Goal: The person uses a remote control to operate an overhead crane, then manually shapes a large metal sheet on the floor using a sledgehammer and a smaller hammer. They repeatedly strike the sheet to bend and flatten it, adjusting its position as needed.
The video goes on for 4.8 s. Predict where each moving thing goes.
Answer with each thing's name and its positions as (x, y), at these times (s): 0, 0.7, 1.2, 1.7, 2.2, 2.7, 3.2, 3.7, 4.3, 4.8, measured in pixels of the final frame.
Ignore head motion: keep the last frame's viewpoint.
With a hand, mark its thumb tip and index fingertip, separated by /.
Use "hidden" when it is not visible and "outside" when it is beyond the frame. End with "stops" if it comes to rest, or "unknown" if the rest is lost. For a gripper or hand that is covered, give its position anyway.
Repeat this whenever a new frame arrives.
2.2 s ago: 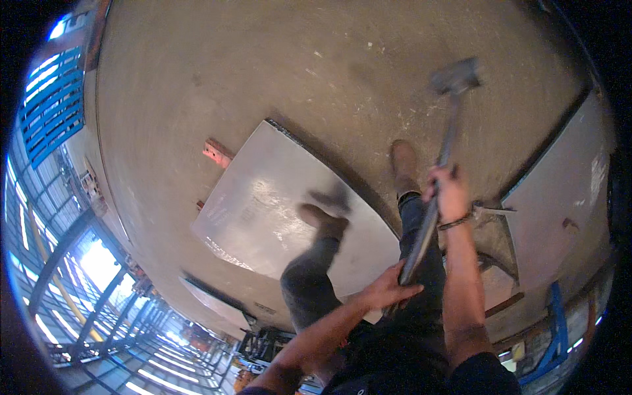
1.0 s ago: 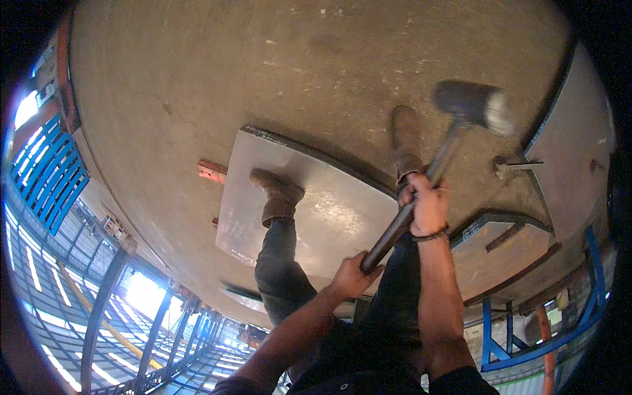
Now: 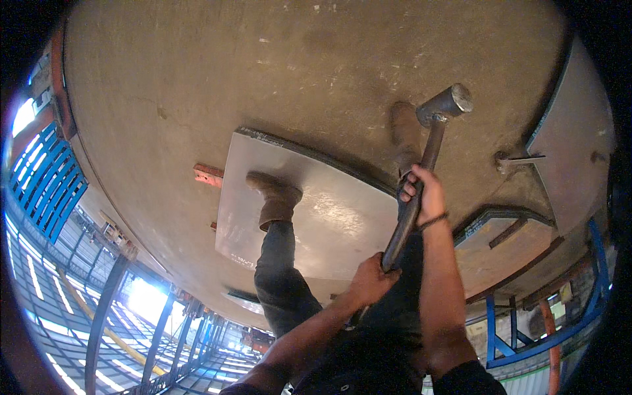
long-handled sledgehammer: (430, 160) (422, 189) (348, 115) (221, 124) (214, 111) (183, 40) (223, 143) (218, 119) (219, 142) (227, 147)
left hand: (397, 270)/(386, 264) (431, 291)/(424, 289) (337, 254)/(350, 240) (227, 179)/(228, 173) (251, 148)/(247, 137) (182, 147)/(222, 149) (213, 183)/(226, 181) (207, 197)/(224, 191) (216, 192)/(229, 183) (214, 193)/(227, 193)
right hand: (411, 170)/(411, 171) (414, 197)/(420, 201) (370, 116)/(375, 119) (222, 138)/(227, 137) (211, 132)/(217, 127) (191, 47)/(200, 44) (226, 162)/(228, 165) (219, 126)/(224, 131) (222, 165)/(225, 165) (236, 165)/(238, 167)

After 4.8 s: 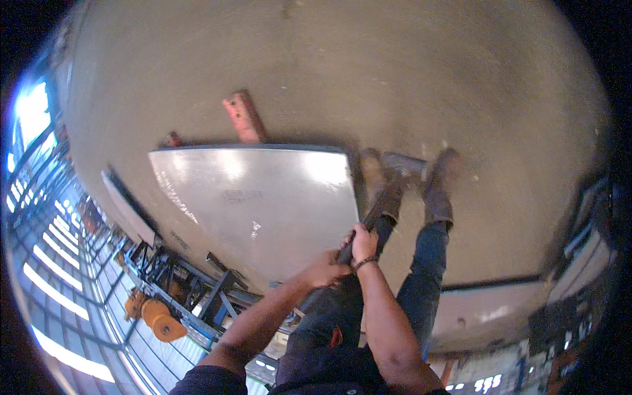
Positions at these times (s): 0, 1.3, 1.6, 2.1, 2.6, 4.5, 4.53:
long-handled sledgehammer: (371, 217) (212, 87) (161, 70) (135, 70) (139, 130) (115, 112) (115, 112)
left hand: (355, 270)/(353, 266) (135, 232)/(170, 226) (116, 198)/(142, 188) (135, 120)/(145, 109) (125, 180)/(134, 182) (90, 152)/(95, 157) (91, 153)/(96, 157)
right hand: (353, 224)/(354, 229) (226, 104)/(230, 108) (166, 79)/(167, 82) (146, 98)/(150, 97) (141, 141)/(142, 142) (124, 114)/(123, 115) (124, 114)/(123, 115)

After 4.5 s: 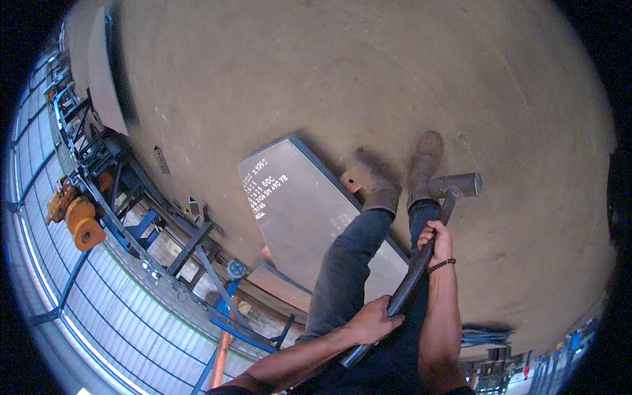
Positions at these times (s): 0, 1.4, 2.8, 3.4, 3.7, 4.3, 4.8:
long-handled sledgehammer: (441, 222) (402, 172) (197, 102) (229, 131) (226, 145) (206, 114) (209, 113)
left hand: (401, 316)/(391, 312) (304, 148)/(282, 135) (218, 218)/(235, 207) (222, 164)/(234, 161) (217, 163)/(228, 165) (291, 148)/(295, 138) (274, 154)/(265, 149)
right hand: (430, 219)/(431, 225) (392, 181)/(397, 183) (189, 124)/(193, 121) (231, 148)/(240, 145) (228, 158)/(236, 155) (206, 121)/(209, 119) (208, 120)/(213, 119)

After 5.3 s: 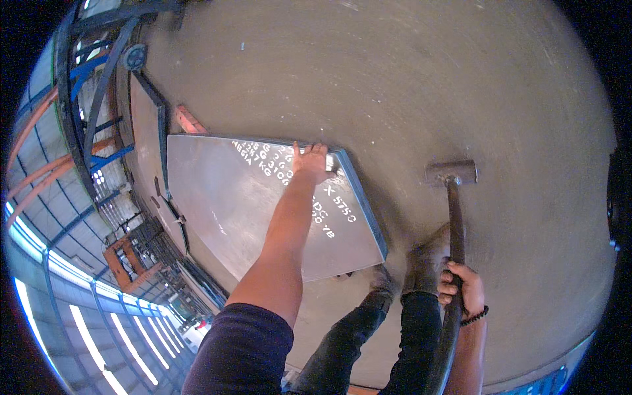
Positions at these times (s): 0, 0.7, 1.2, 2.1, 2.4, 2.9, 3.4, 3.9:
long-handled sledgehammer: (457, 245) (465, 228) (468, 207) (468, 251) (467, 263) (365, 374) (349, 350) (344, 373)
left hand: (333, 175)/(323, 145) (362, 259)/(340, 236) (351, 347)/(347, 339) (396, 390)/(405, 380) (380, 387)/(378, 375) (350, 385)/(353, 376) (355, 360)/(365, 357) (345, 379)/(348, 372)
right hand: (453, 262)/(448, 261) (469, 229)/(462, 232) (480, 199)/(475, 211) (491, 281)/(488, 280) (483, 291)/(484, 297) (379, 389)/outside (367, 370)/(371, 371) (358, 380)/(364, 379)

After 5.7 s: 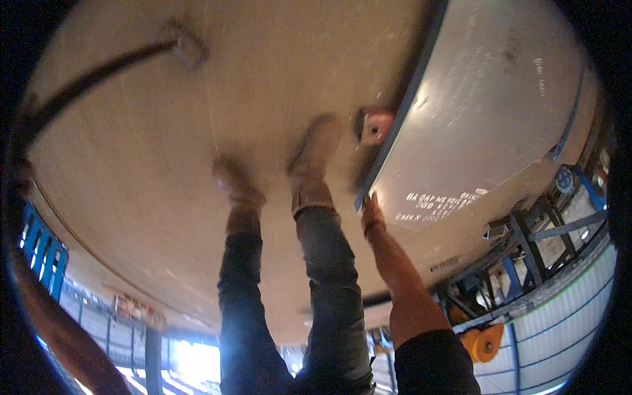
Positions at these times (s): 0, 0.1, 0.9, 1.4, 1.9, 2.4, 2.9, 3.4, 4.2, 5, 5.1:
long-handled sledgehammer: hidden (99, 78) (127, 73) outside hidden hidden hidden hidden hidden hidden hidden
right hand: (364, 218)/(368, 209) (365, 234)/(370, 227) (463, 19)/(451, 14) (543, 144)/(528, 145) unknown

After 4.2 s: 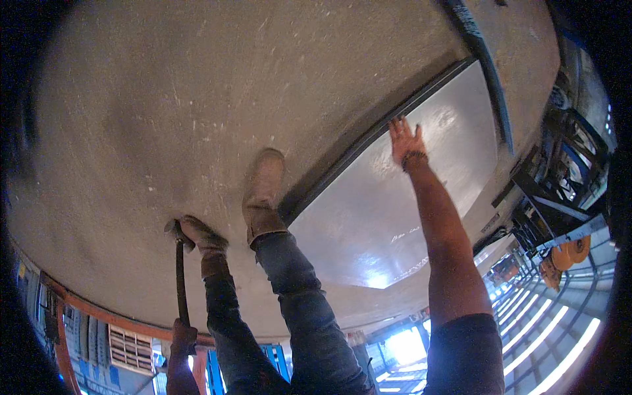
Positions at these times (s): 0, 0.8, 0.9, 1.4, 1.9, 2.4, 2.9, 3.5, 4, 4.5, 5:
long-handled sledgehammer: (181, 281) (182, 283) (181, 282) (178, 287) (173, 282) (175, 278) (227, 307) (463, 305) (484, 284) (499, 252) (505, 241)
left hand: (191, 329)/(186, 327) (194, 330)/(192, 333) (189, 325)/(190, 329) (182, 331)/(179, 332) (177, 330)/(174, 330) (173, 306)/(173, 306) (221, 327)/(217, 333) (446, 360)/(440, 360) (493, 327)/(486, 327) (507, 291)/(499, 292) (495, 259)/(492, 256)
right hand: (397, 141)/(393, 123) (322, 228)/(315, 214) (307, 260)/(300, 246) (267, 286)/(265, 273) (265, 256)/(265, 245) (294, 310)/(298, 301) (321, 333)/(318, 328) (461, 290)/(453, 288) (474, 270)/(473, 271) (492, 243)/(492, 244) (503, 241)/(502, 241)

